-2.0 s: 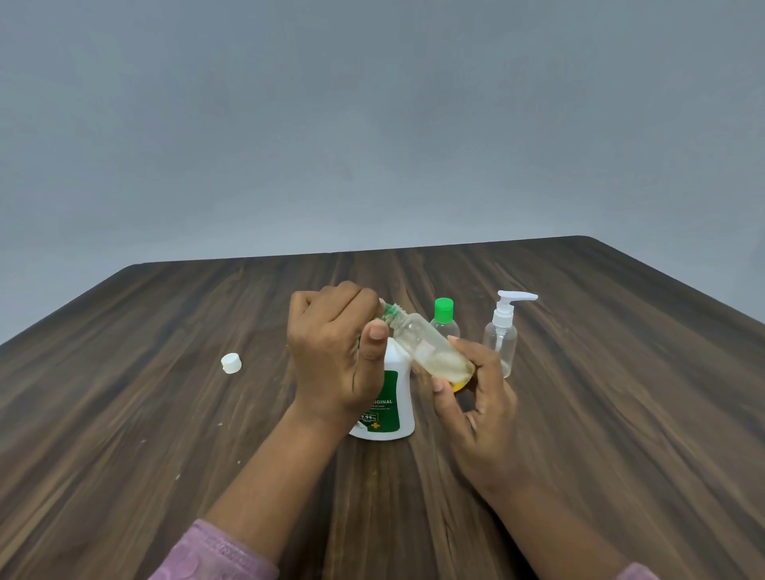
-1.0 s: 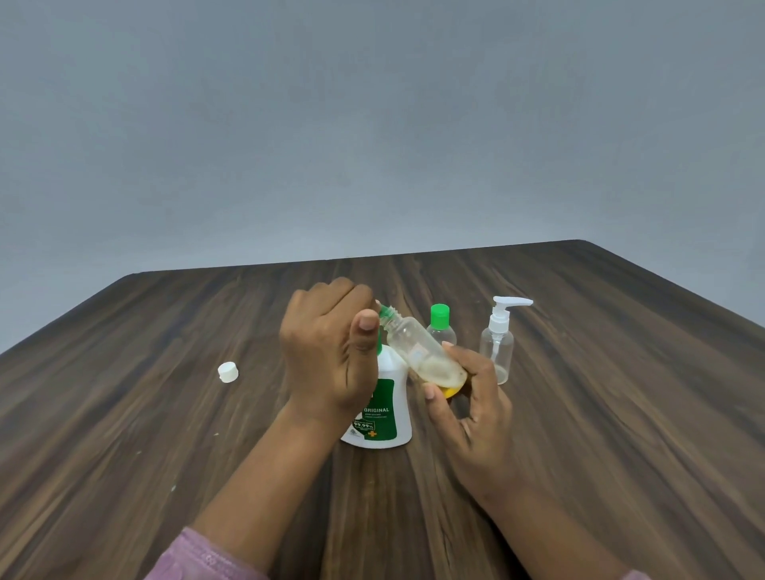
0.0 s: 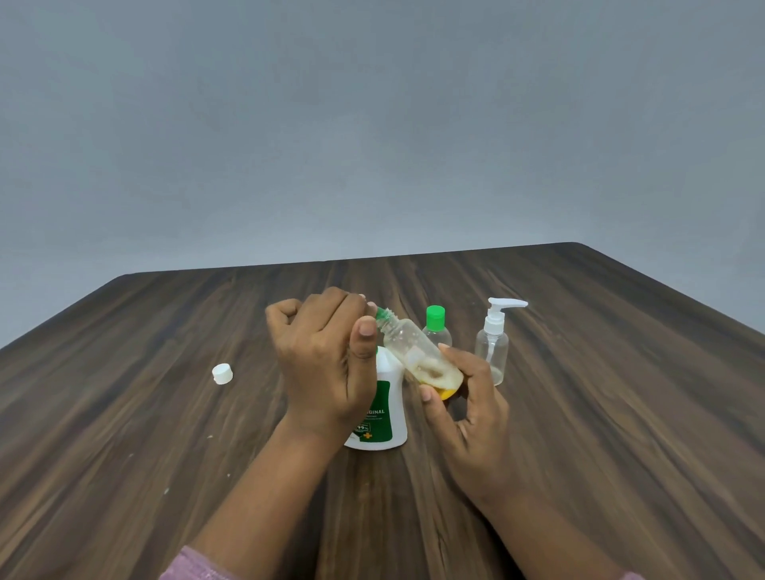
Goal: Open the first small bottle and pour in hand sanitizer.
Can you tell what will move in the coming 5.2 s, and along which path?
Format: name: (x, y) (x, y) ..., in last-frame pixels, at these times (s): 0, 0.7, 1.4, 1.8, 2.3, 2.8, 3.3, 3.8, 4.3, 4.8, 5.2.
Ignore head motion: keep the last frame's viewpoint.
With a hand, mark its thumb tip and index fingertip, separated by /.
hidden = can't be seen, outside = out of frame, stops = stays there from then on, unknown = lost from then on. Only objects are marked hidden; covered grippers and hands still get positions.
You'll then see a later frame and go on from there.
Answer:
left hand: (350, 306)/(367, 321) (357, 325)/(366, 300) (346, 340)/(363, 308) (347, 330)/(364, 301) (340, 323)/(361, 295) (342, 324)/(362, 298) (337, 328)/(361, 302) (337, 328)/(362, 308) (334, 319)/(362, 304) stops
right hand: (431, 380)/(437, 346) (427, 379)/(434, 348) (445, 372)/(440, 341) (436, 372)/(437, 338) (429, 375)/(436, 341) stops

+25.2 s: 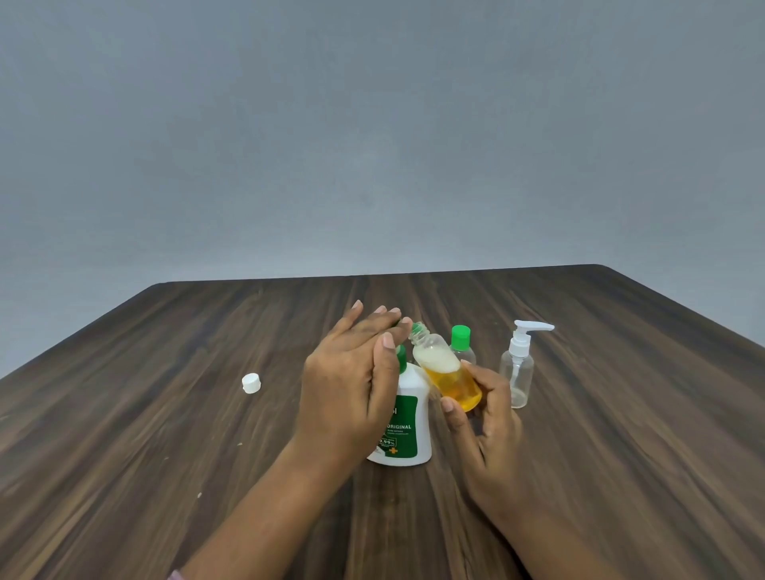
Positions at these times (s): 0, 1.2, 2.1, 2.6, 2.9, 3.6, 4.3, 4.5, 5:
left hand: (376, 329)/(402, 319) (373, 344)/(400, 325) (375, 336)/(401, 321) (375, 345)/(399, 328) (379, 340)/(401, 323) (376, 340)/(401, 324) (375, 338)/(400, 326) (378, 328)/(403, 319) (374, 345)/(398, 327)

